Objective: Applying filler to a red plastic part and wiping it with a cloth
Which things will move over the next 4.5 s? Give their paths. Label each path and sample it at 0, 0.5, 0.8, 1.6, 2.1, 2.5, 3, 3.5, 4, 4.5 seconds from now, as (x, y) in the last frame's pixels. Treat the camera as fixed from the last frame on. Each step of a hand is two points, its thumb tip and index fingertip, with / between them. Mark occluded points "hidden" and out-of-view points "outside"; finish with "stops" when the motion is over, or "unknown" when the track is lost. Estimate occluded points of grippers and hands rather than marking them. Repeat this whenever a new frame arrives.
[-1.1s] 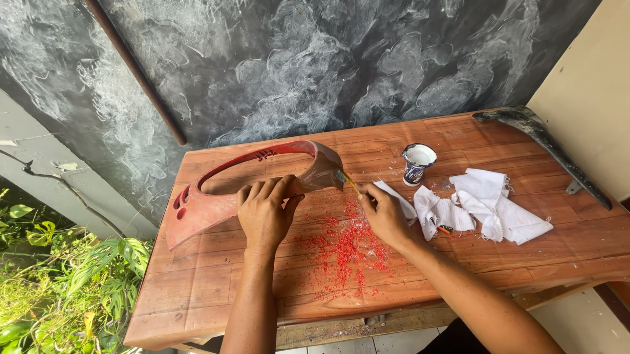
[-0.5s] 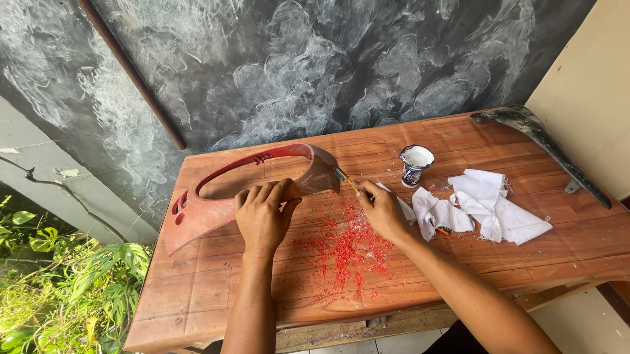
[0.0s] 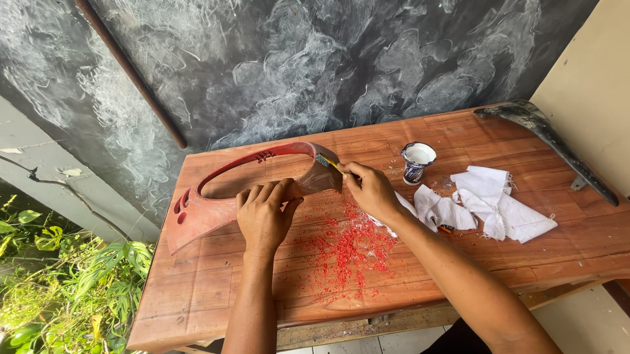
yellow-handled brush: (338, 167) (337, 168) (384, 175) (399, 191) (412, 205) stops
small white wiping cloth: (400, 208) (400, 208) (400, 208) (382, 208) (335, 155) (329, 156) (338, 182) (353, 193) (329, 168) (323, 170)
left hand: (295, 200)/(290, 182) (299, 202)/(292, 184) (300, 205)/(292, 185) (302, 206)/(294, 189) (302, 206)/(296, 184) (305, 204)/(299, 183) stops
right hand: (347, 177)/(340, 176) (346, 178)/(337, 178) (389, 187)/(385, 180) (397, 197)/(398, 193) (347, 167)/(341, 161) (356, 170)/(343, 164) (361, 196)/(348, 189) (381, 188)/(367, 183) (352, 160)/(344, 158) (354, 171)/(343, 165)

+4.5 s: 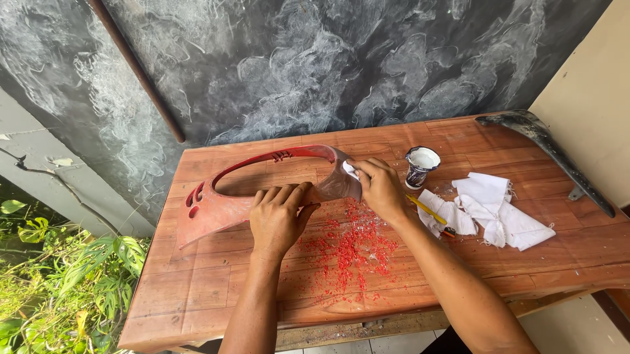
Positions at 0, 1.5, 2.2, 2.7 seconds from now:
small white wiping cloth: (350, 170) (330, 171) (345, 187) (319, 194)
left hand: (314, 204)/(309, 184) (316, 206)/(308, 184) (316, 206)/(297, 192) (311, 200)/(296, 186)
right hand: (359, 172)/(349, 165) (345, 170)/(332, 163) (350, 180)/(340, 169) (331, 195)/(319, 185)

